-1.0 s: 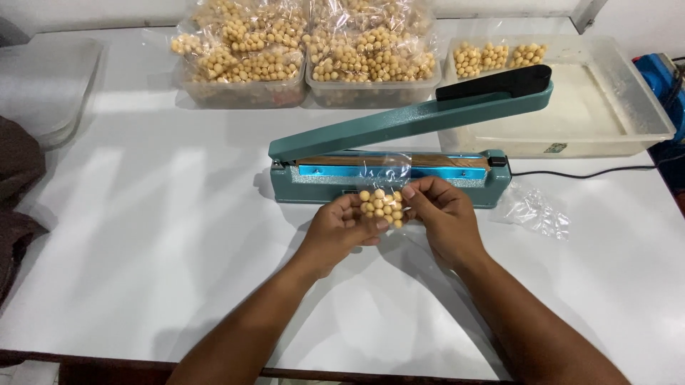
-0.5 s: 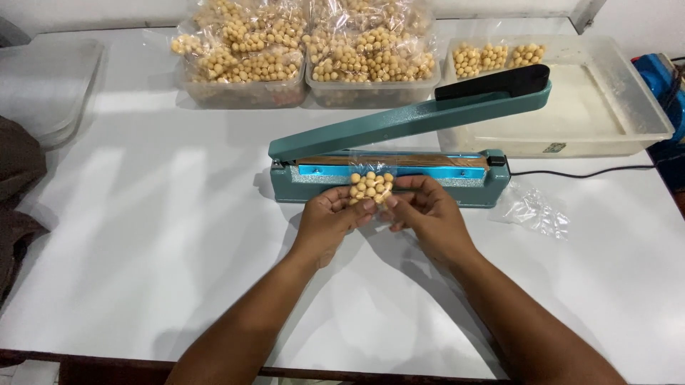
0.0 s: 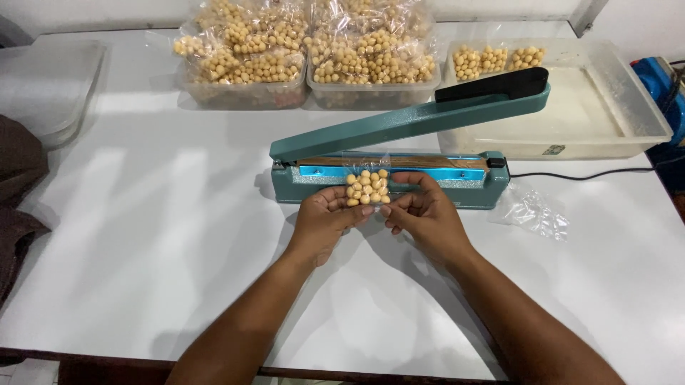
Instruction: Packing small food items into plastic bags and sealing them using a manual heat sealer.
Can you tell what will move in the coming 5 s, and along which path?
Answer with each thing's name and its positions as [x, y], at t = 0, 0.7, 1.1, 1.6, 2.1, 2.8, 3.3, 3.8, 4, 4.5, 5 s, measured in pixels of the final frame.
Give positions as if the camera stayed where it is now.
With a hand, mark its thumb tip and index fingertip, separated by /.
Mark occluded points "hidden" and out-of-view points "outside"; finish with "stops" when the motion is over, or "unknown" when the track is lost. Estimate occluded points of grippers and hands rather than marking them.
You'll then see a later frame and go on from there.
teal heat sealer arm with black handle: [412, 120] [412, 120] [412, 120] [412, 120] [412, 120] [407, 135] [399, 147] [397, 150] [396, 151] [392, 154] [391, 155]
left hand: [372, 207]/[360, 192] [366, 191]/[362, 198] [366, 192]/[365, 200] [368, 196]/[366, 205] [364, 195]/[365, 197] [364, 193]/[366, 196] [363, 193]/[365, 195] [363, 193]/[367, 196] [364, 193]/[367, 197] [371, 217]/[335, 236] [383, 204]/[351, 148]
right hand: [381, 211]/[395, 181] [378, 204]/[392, 185] [379, 203]/[393, 187] [376, 206]/[392, 189] [439, 135]/[454, 107] [442, 113]/[465, 102] [444, 131]/[456, 111] [445, 136]/[456, 119] [444, 137]/[455, 121] [441, 138]/[452, 121] [437, 142]/[451, 125]

